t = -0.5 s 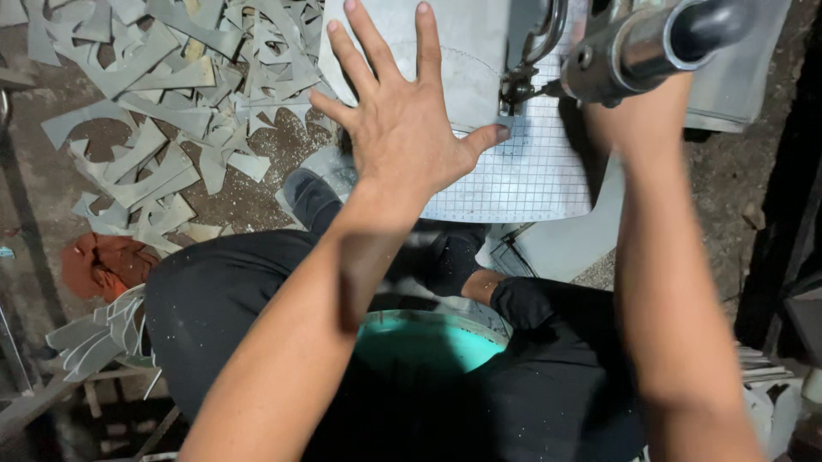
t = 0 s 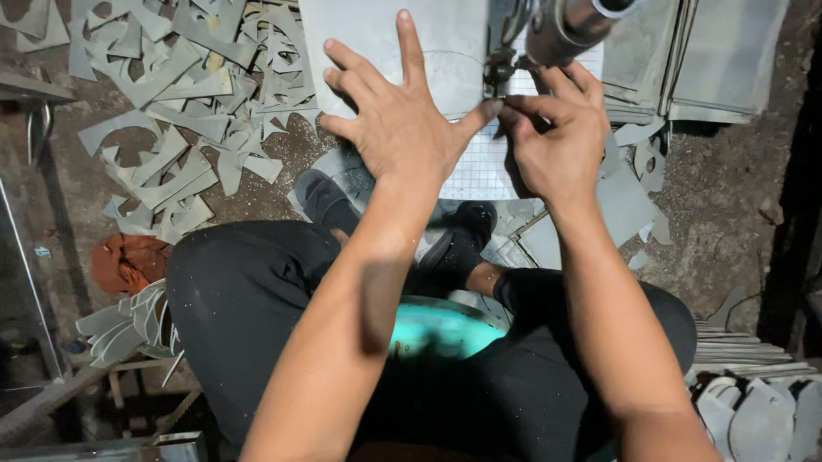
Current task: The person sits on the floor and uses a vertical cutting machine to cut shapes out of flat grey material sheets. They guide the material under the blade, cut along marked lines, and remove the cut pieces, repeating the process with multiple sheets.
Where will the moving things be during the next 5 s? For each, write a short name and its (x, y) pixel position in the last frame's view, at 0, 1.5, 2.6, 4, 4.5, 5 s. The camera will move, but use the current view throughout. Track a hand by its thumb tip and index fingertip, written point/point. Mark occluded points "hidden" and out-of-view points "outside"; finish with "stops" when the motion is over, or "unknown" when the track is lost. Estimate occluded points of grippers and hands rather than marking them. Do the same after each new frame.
large flat grey sheet: (396, 45) (343, 61) (334, 40) (557, 81) (632, 63) (611, 123)
left hand: (491, 109)/(394, 14) (465, 135)/(458, 79) (471, 96)/(465, 40) (473, 159)/(475, 147) (470, 160)/(467, 138) (458, 176)/(455, 155)
right hand: (508, 117)/(513, 97) (508, 124)/(511, 90) (510, 113)/(519, 83) (500, 191)/(505, 145) (508, 161)/(529, 107) (486, 184)/(524, 107)

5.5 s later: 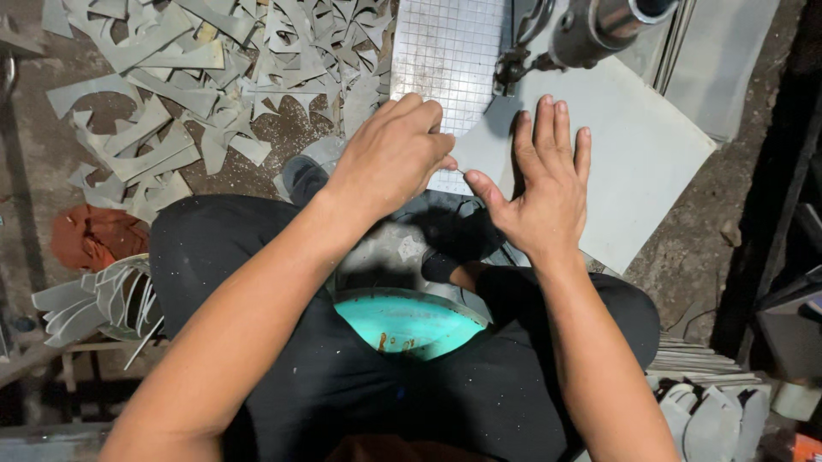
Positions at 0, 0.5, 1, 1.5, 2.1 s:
large flat grey sheet: (593, 157) (603, 131) (613, 88) (607, 76) (606, 75)
left hand: (456, 168)/(444, 153) (465, 158)/(467, 131) (484, 153)/(479, 126) (487, 134)/(482, 106) (487, 116)/(482, 88)
right hand: (468, 174)/(525, 112) (476, 163)/(530, 95) (495, 155)/(533, 73) (499, 142)/(538, 65) (504, 124)/(541, 48)

